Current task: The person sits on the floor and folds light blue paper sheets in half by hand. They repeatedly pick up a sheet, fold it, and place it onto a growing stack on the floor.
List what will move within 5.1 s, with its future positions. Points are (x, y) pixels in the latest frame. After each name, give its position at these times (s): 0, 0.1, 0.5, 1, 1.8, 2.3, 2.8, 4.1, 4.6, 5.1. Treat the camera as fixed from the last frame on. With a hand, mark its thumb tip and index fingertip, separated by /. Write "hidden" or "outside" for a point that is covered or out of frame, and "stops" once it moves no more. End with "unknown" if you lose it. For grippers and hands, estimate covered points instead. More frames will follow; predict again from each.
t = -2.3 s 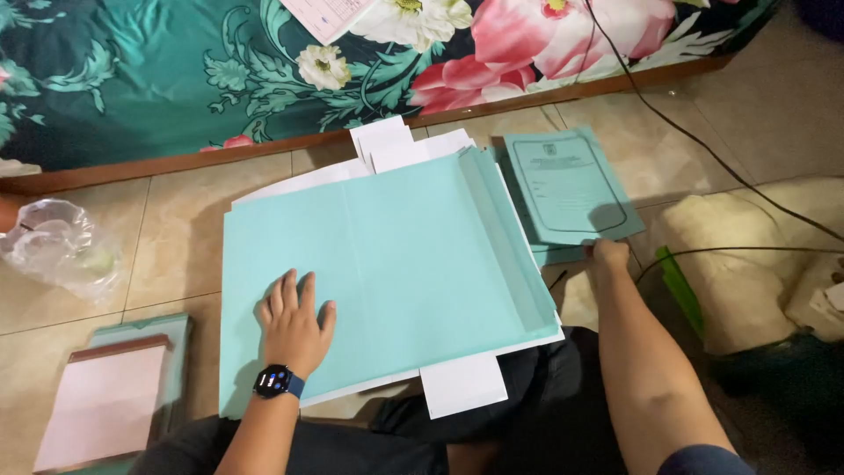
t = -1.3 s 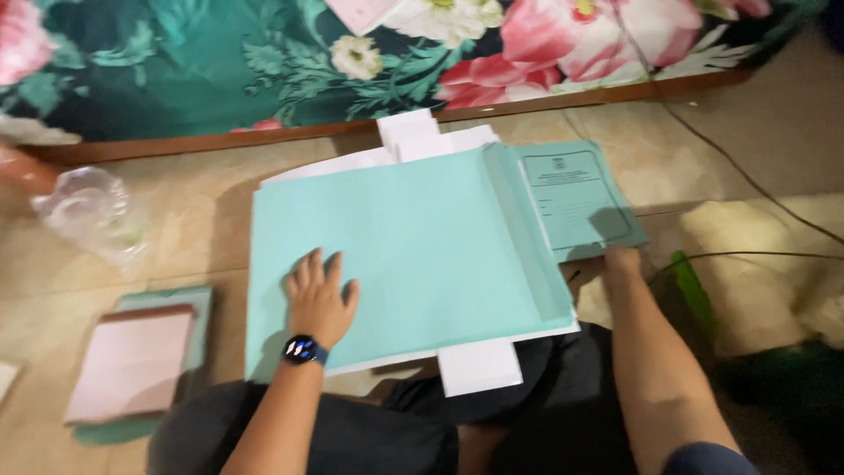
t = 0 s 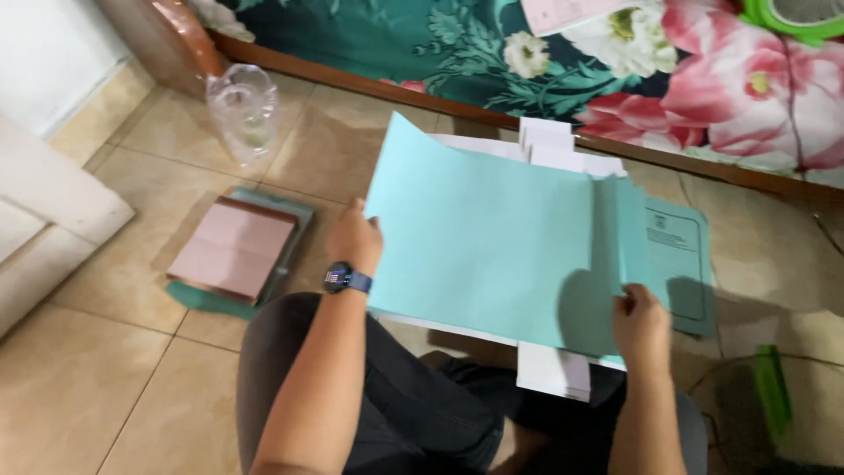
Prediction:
light blue printed paper sheet: (494, 244) (486, 240) (469, 241) (464, 238) (468, 240) (468, 236) (469, 236) (491, 237) (519, 248) (513, 242)
left hand: (373, 219)/(364, 210) (360, 220)/(350, 209) (539, 301)/(537, 275) (534, 316)/(539, 290) (518, 310)/(538, 289) (511, 300)/(536, 289) (516, 312)/(528, 293) (447, 239)/(438, 238) (465, 259)/(452, 228) (469, 257)/(456, 225)
right hand: (618, 298)/(624, 289) (598, 300)/(602, 280) (557, 300)/(558, 278) (549, 237)/(551, 211) (561, 331)/(558, 348) (557, 311)/(562, 292) (552, 290)/(574, 278) (542, 292)/(544, 263) (510, 306)/(525, 275) (512, 185)/(527, 164)

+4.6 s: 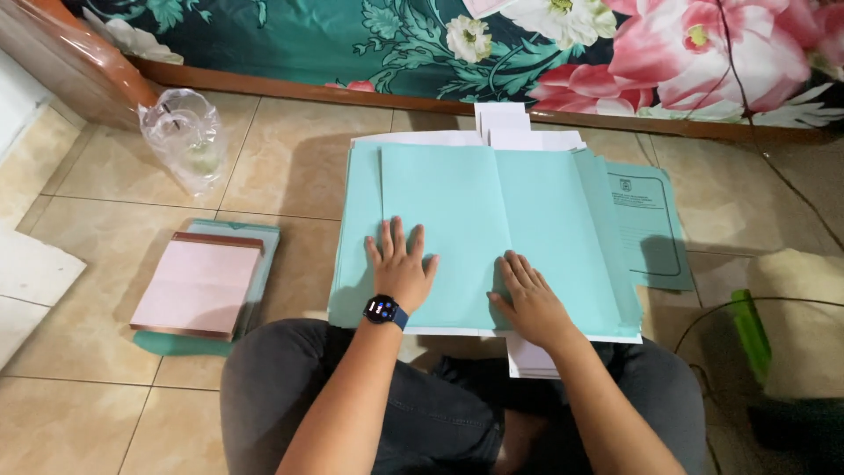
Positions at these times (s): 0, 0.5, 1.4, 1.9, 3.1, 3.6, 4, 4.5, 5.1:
light blue printed paper sheet: (488, 237) (484, 234) (492, 236) (449, 232) (491, 245) (696, 182) (657, 215) (651, 216) (640, 220)
left hand: (437, 258)/(419, 228) (440, 255)/(422, 224) (436, 257)/(422, 229) (438, 257)/(421, 232) (448, 265)/(421, 242) (657, 238)/(636, 193) (646, 270)/(629, 263) (659, 254)/(656, 243) (545, 277)/(535, 242)
right hand: (489, 297)/(499, 262) (473, 174)/(485, 150) (499, 279)/(524, 269) (501, 265)/(509, 252) (552, 314)/(562, 292) (709, 266)/(730, 256) (661, 275)/(670, 278) (654, 278)/(645, 286) (600, 272)/(635, 251)

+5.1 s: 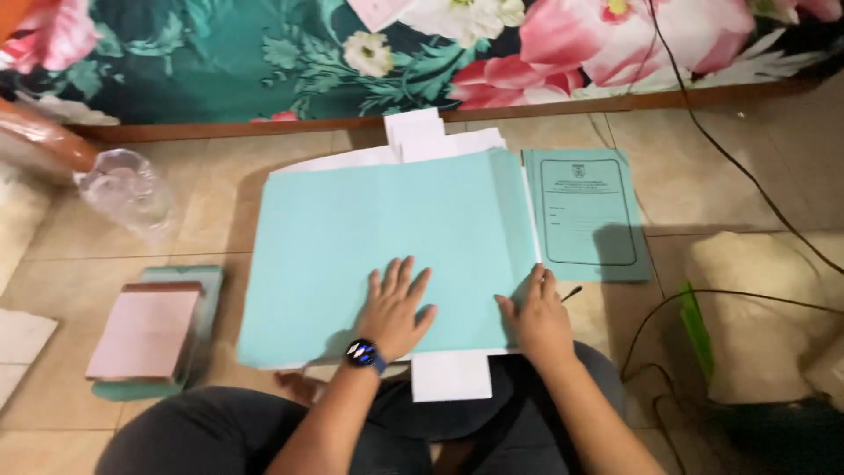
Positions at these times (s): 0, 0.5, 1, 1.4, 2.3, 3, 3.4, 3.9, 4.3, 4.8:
light blue printed paper sheet: (393, 257) (386, 260) (373, 269) (381, 272) (377, 265) (370, 267) (354, 267) (347, 268) (351, 262) (353, 260)
left hand: (435, 308)/(428, 271) (395, 299)/(396, 266) (262, 283)/(251, 290) (267, 285)/(216, 247) (378, 313)/(373, 284) (376, 309)/(378, 290) (374, 310)/(380, 294) (446, 289)/(458, 259) (439, 285)/(441, 247) (431, 273)/(446, 243)
right hand: (499, 295)/(540, 267) (504, 301)/(546, 281) (486, 319)/(533, 309) (500, 313)/(542, 284) (523, 305)/(533, 295) (509, 299)/(509, 300) (487, 310)/(487, 286) (456, 342)/(445, 321) (459, 247)/(453, 217) (444, 316)/(445, 282)

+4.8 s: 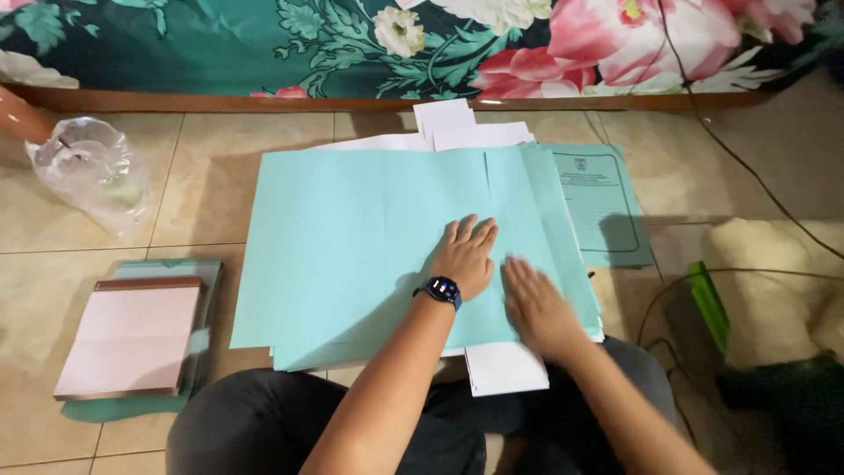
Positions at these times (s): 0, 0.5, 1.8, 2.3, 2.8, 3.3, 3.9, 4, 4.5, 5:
light blue printed paper sheet: (398, 248) (399, 250) (434, 256) (436, 253) (438, 257) (389, 234) (547, 206) (601, 189) (617, 182) (608, 198)
left hand: (485, 259)/(495, 228) (489, 258)/(496, 228) (376, 282)/(351, 249) (375, 278)/(351, 248) (374, 279)/(351, 249) (347, 278)/(350, 247) (500, 234)/(478, 208) (556, 206)/(520, 186) (604, 207)/(578, 175) (639, 220)/(638, 194)
right hand: (507, 301)/(504, 267) (510, 297)/(522, 296) (432, 248)/(439, 214) (432, 324)/(445, 283) (449, 299)/(479, 268) (472, 347)/(507, 309) (600, 294)/(614, 285) (653, 268)/(656, 275) (631, 241)/(632, 255) (639, 245)/(641, 265)

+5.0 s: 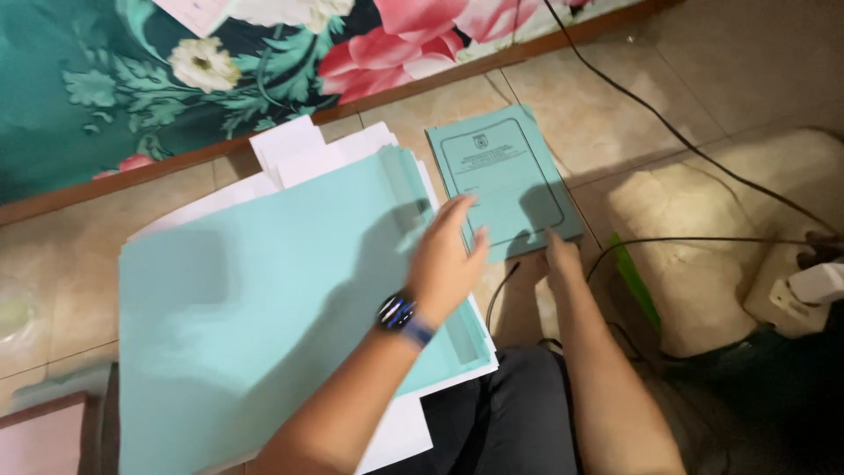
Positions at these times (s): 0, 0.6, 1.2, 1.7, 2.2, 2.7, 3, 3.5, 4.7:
light blue printed paper sheet: (501, 182) (479, 200) stops
light blue printed paper sheet: (290, 303) (290, 303) (276, 313) (286, 311) (266, 319) (236, 328) (227, 341) (252, 326) (281, 306)
left hand: (478, 231)/(474, 198) (301, 380)/(293, 344) (292, 383)/(288, 351) (281, 374)/(287, 353) (279, 375)/(287, 355) (295, 386)/(301, 358) (303, 418)/(320, 378) (293, 406)/(322, 372) (265, 377)/(284, 352)
right hand: (543, 230)/(561, 247) (402, 325)/(438, 289) (419, 326)/(429, 306) (432, 308)/(444, 297) (409, 327)/(411, 325) (360, 364)/(362, 335) (344, 371)/(335, 345) (325, 227)/(320, 193) (403, 321)/(415, 288)

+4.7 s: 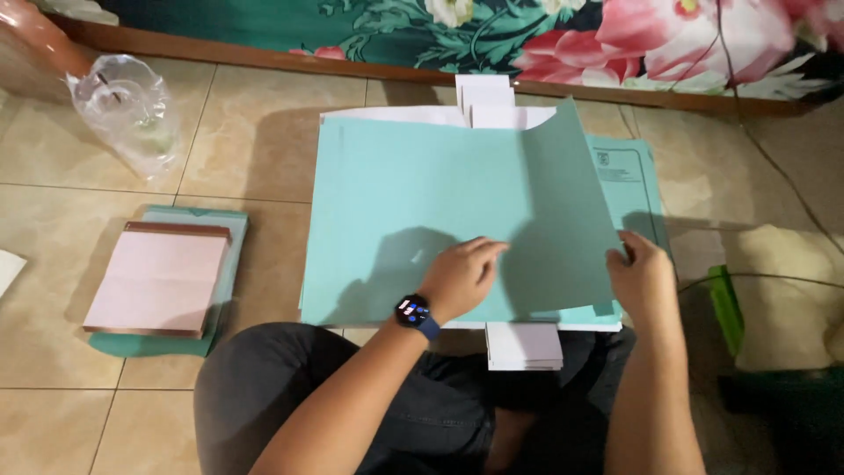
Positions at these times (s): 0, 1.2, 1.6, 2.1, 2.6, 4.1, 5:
light blue printed paper sheet: (481, 218) (469, 218) (462, 219) (473, 225) (468, 222) (437, 189) (677, 160)
left hand: (492, 261)/(510, 249) (434, 240)/(413, 204) (431, 239)/(410, 204) (434, 241)/(412, 204) (433, 239)/(411, 205) (390, 220)/(360, 201) (625, 197)/(621, 173)
right hand: (610, 258)/(617, 239) (464, 209)/(473, 176) (462, 177)/(472, 147) (486, 300)/(494, 278) (497, 253)/(494, 251) (525, 254)/(523, 252) (714, 235)/(727, 230)

